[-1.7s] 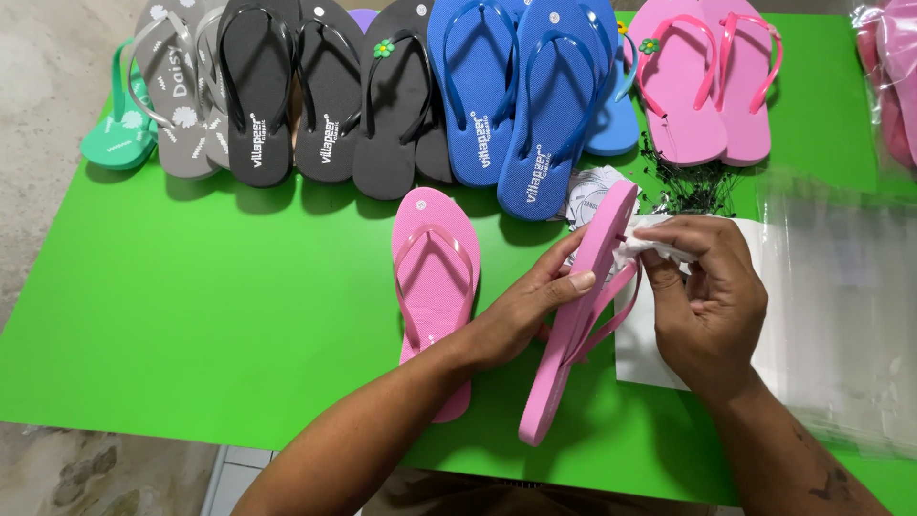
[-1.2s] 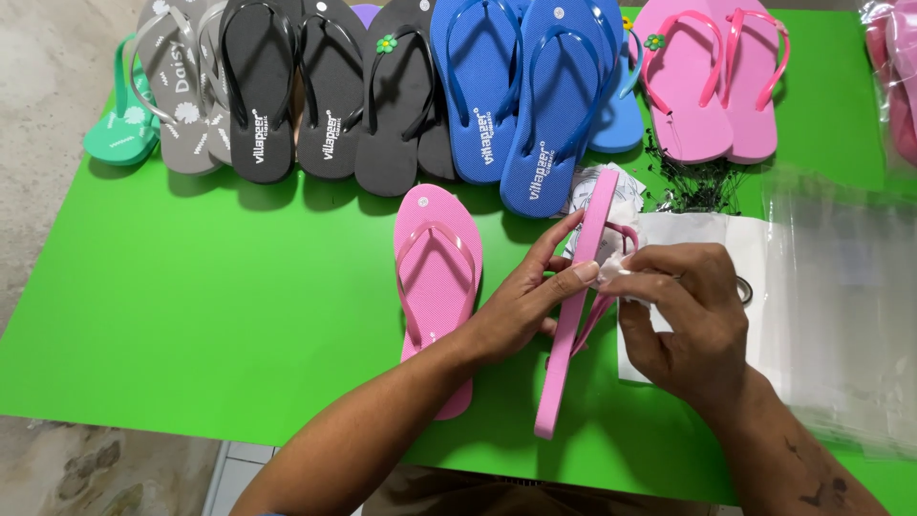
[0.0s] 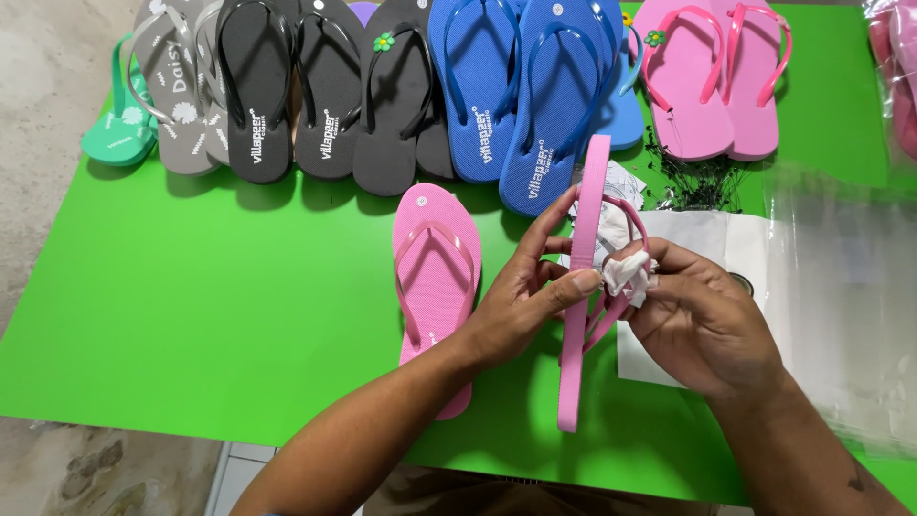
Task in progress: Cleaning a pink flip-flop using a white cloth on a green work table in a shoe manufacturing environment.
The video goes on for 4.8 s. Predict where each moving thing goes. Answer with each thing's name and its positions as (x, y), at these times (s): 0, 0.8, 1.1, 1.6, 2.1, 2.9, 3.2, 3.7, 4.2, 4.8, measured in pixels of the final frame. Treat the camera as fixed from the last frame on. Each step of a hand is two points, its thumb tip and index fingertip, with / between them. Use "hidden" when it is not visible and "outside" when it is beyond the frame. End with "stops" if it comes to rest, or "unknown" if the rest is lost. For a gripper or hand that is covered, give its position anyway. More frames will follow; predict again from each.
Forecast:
pink flip-flop: (582, 281) (559, 266) (557, 267) (571, 284) (575, 307) (568, 322) (570, 326) (569, 334) stops
crumpled white cloth: (628, 275) (589, 302) (641, 257) (695, 228) (682, 229) (640, 233) (635, 236) (592, 279) (650, 236) (646, 234)
left hand: (590, 276)/(573, 190) (556, 241)/(543, 178) (533, 232)/(581, 225) (539, 228)/(595, 233) (578, 292)/(583, 278) (615, 323)/(630, 268) (616, 330)/(630, 273) (612, 346)/(626, 283) stops
right hand: (641, 284)/(622, 258) (597, 305)/(571, 287) (645, 263)/(633, 240) (681, 230)/(708, 220) (666, 234)/(685, 219) (639, 241)/(643, 225) (633, 245)/(642, 235) (599, 288)/(588, 281) (650, 247)/(656, 221) (637, 239)/(649, 222)

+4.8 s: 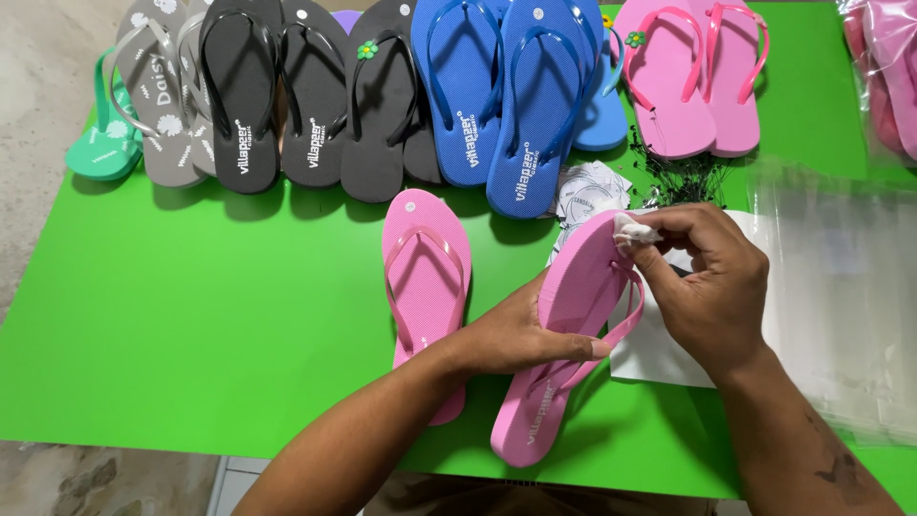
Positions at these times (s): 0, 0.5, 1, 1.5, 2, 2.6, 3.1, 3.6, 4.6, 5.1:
pink flip-flop: (567, 334) (565, 337) (567, 336) (565, 323) (569, 329) (562, 329) (564, 325) (558, 326) (568, 300) (562, 297)
crumpled white cloth: (635, 234) (616, 248) (597, 272) (644, 230) (622, 247) (575, 302) (609, 257) (572, 297) (651, 227) (654, 229)
left hand: (610, 349)/(614, 276) (603, 355)/(612, 276) (608, 356)/(617, 296) (599, 343)/(606, 271) (601, 351)/(607, 257) (593, 346)/(601, 297) (602, 347)/(603, 257) (586, 343)/(598, 282) (581, 274)/(595, 298) (559, 255)/(592, 277)
right hand: (626, 238)/(637, 221) (611, 253)/(615, 235) (603, 282)/(598, 259) (638, 237)/(643, 219) (623, 251)/(623, 232) (579, 314)/(576, 291) (612, 268)/(608, 255) (570, 310)/(573, 294) (641, 232)/(651, 206) (637, 236)/(662, 212)

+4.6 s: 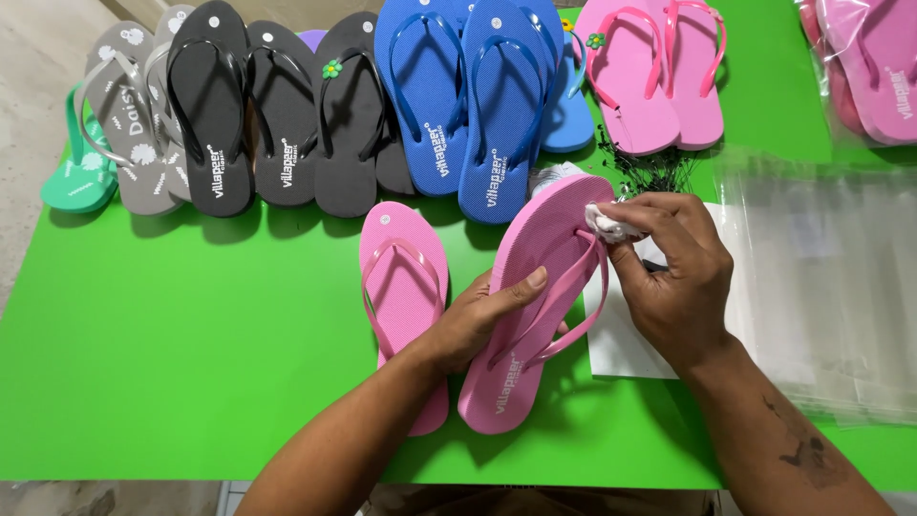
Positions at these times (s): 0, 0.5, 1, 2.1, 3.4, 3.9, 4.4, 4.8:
pink flip-flop: (536, 301) (531, 298) (537, 301) (550, 285) (544, 269) (529, 250) (536, 250) (527, 240)
crumpled white cloth: (610, 224) (614, 226) (615, 227) (570, 238) (570, 243) (547, 286) (566, 262) (540, 292)
left hand: (546, 275)/(564, 297) (524, 257)/(560, 277) (538, 263)/(565, 275) (530, 256)/(538, 207) (533, 258)/(546, 213) (512, 232)/(538, 214) (519, 239)/(545, 217) (507, 227)/(538, 215)
right hand: (603, 229)/(609, 204) (598, 233)/(620, 209) (598, 225)/(613, 211) (580, 244)/(585, 228) (571, 251)/(573, 240) (547, 289)/(546, 273) (556, 264)/(562, 245) (534, 295)/(532, 274)

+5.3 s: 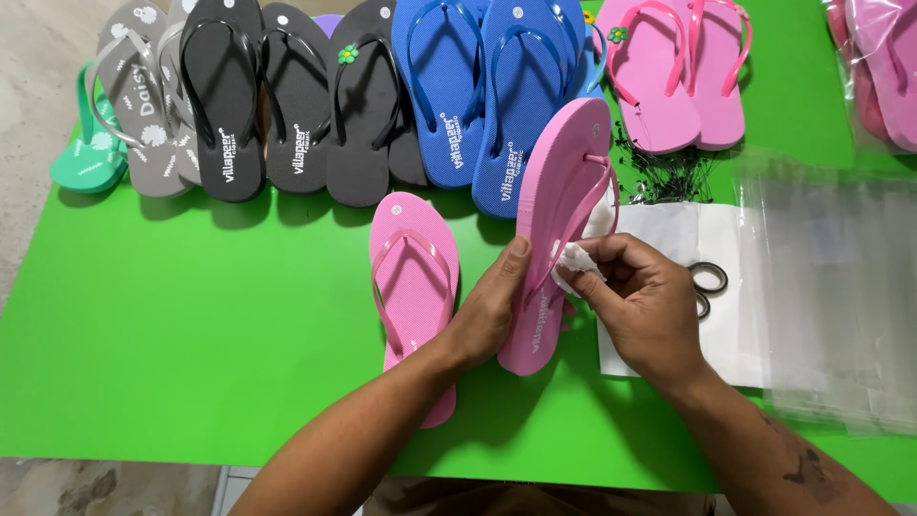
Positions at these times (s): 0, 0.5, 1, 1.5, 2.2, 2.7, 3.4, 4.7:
pink flip-flop: (553, 236) (526, 211) (545, 198) (507, 191) (499, 187) (500, 187) (526, 217) (547, 245)
crumpled white cloth: (576, 267) (553, 289) (546, 291) (521, 320) (540, 290) (527, 332) (604, 246) (578, 263)
left hand: (521, 241)/(569, 256) (494, 225)/(534, 211) (508, 231)/(552, 217) (466, 215)/(508, 198) (485, 219)/(505, 196) (509, 228)/(506, 203) (558, 283)/(544, 243) (556, 300)/(552, 258)
right hand: (564, 269)/(570, 249) (547, 294)/(550, 269) (538, 298)/(535, 273) (532, 328)/(520, 307) (546, 306)/(532, 279) (532, 341)/(513, 320) (605, 254)/(611, 237) (567, 260)/(566, 249)

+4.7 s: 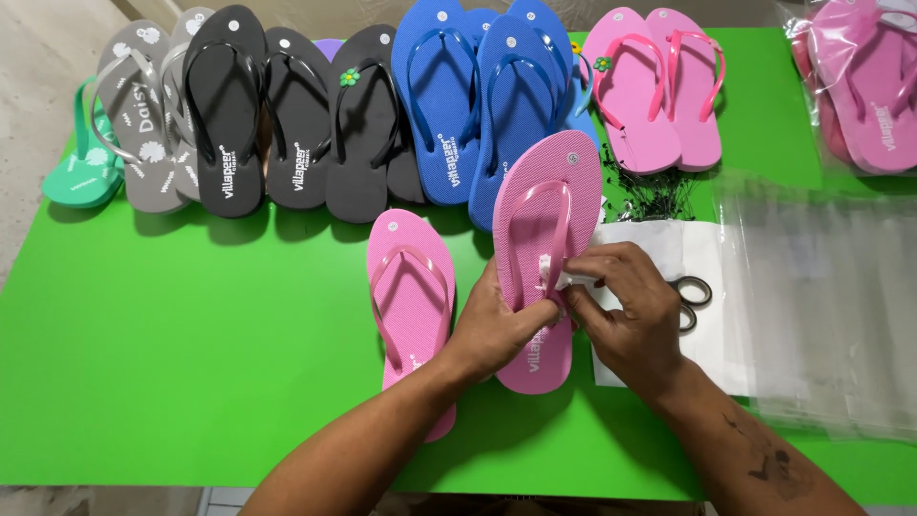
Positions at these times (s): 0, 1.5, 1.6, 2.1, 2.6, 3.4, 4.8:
pink flip-flop: (543, 259) (575, 291) (576, 294) (581, 297) (589, 308) (564, 278) (553, 259)
crumpled white cloth: (573, 277) (660, 220) (658, 219) (671, 216) (692, 206) (656, 230) (675, 224)
left hand: (553, 313)/(548, 272) (574, 345)/(576, 306) (574, 348)/(578, 307) (586, 355)/(588, 299) (588, 365)/(596, 302) (580, 338)/(576, 311) (548, 328)/(571, 283)
right hand: (563, 274)/(563, 263) (651, 213)/(657, 197) (659, 209)/(656, 199) (666, 210)/(673, 193) (679, 197)/(692, 185) (640, 225)/(647, 216) (669, 224)/(684, 205)

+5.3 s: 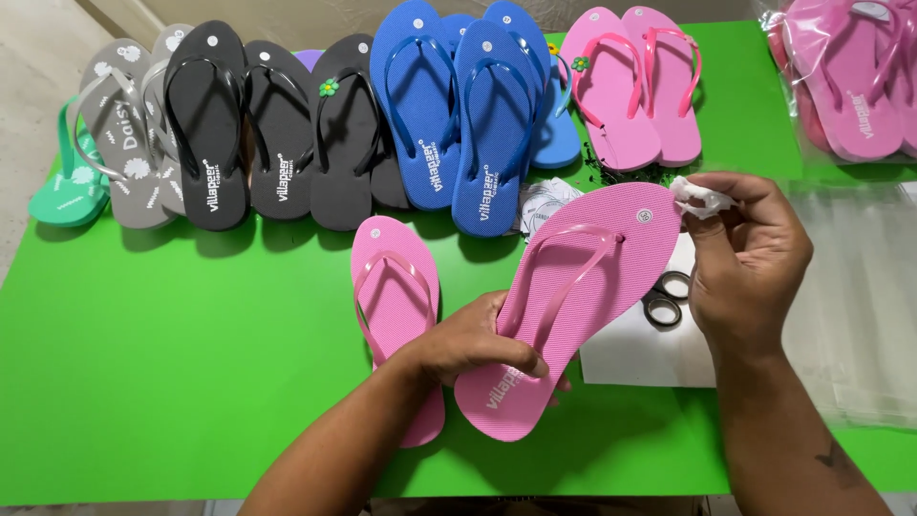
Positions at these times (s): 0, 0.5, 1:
pink flip-flop: (567, 305) (545, 280) (498, 238)
crumpled white cloth: (699, 198) (646, 230) (552, 300)
left hand: (541, 372)/(562, 351) (539, 345)/(563, 318) (514, 300)/(515, 276)
right hand: (684, 196)/(697, 184) (637, 230)/(647, 218) (551, 305)/(542, 294)

